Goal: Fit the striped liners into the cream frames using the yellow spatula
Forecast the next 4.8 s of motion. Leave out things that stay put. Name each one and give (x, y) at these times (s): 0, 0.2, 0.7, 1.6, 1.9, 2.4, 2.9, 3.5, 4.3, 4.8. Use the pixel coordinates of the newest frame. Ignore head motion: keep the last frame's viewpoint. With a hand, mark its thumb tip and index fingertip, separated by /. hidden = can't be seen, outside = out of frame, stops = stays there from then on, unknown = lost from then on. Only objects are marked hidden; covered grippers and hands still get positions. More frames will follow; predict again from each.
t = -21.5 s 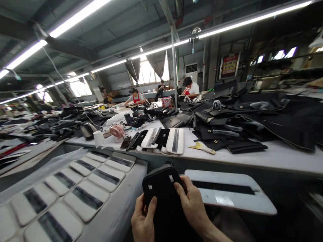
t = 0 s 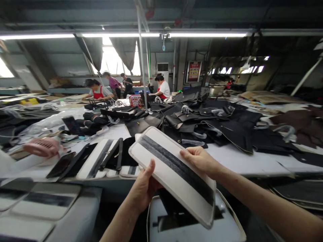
cream piping frame: (194, 220) (194, 220) (194, 220) (194, 220) (194, 220) (194, 220) (194, 220) (194, 220) (188, 219) (188, 216)
cream liner with dark stripe: (174, 171) (176, 170) (180, 175) (183, 173) (180, 162) (197, 172) (186, 178) (200, 201) (195, 219) (189, 217)
left hand: (155, 162)/(161, 158) (178, 180)/(179, 173) (189, 192)/(185, 182) (201, 206)/(200, 195) (205, 206)/(206, 204) outside/(190, 232) (150, 217)/(156, 218) (157, 213)/(164, 217) (151, 206)/(160, 214) unknown
right hand: (180, 152)/(185, 163) (182, 152)/(186, 163) (187, 153)/(187, 164) (187, 149)/(187, 162) (201, 144)/(191, 158) (220, 175)/(214, 179) (212, 182)/(212, 188) (214, 191)/(216, 196) (195, 204)/(186, 195) (168, 239)/(154, 218)

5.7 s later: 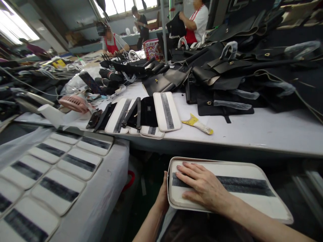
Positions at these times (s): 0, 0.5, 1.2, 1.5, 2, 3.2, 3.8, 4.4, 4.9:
cream piping frame: (225, 188) (227, 188) (234, 186) (237, 186) (238, 185) (241, 187) (230, 190) hidden hidden
cream liner with dark stripe: (225, 186) (226, 186) (229, 186) (229, 186) (231, 186) (233, 186) (229, 188) (215, 186) (211, 183)
left hand: (167, 172)/(180, 172) (169, 177)/(176, 176) (171, 173)/(167, 187) (174, 176)/(169, 189) (173, 180)/(171, 192) (175, 177)/(170, 182) (171, 176)/(168, 183) unknown
right hand: (185, 194)/(176, 174) (185, 194)/(178, 175) (186, 194)/(178, 175) (185, 196)/(179, 176) (185, 196)/(180, 175) (186, 197)/(180, 175) (185, 193)/(174, 179) (185, 190)/(171, 180) (184, 190)/(171, 180)

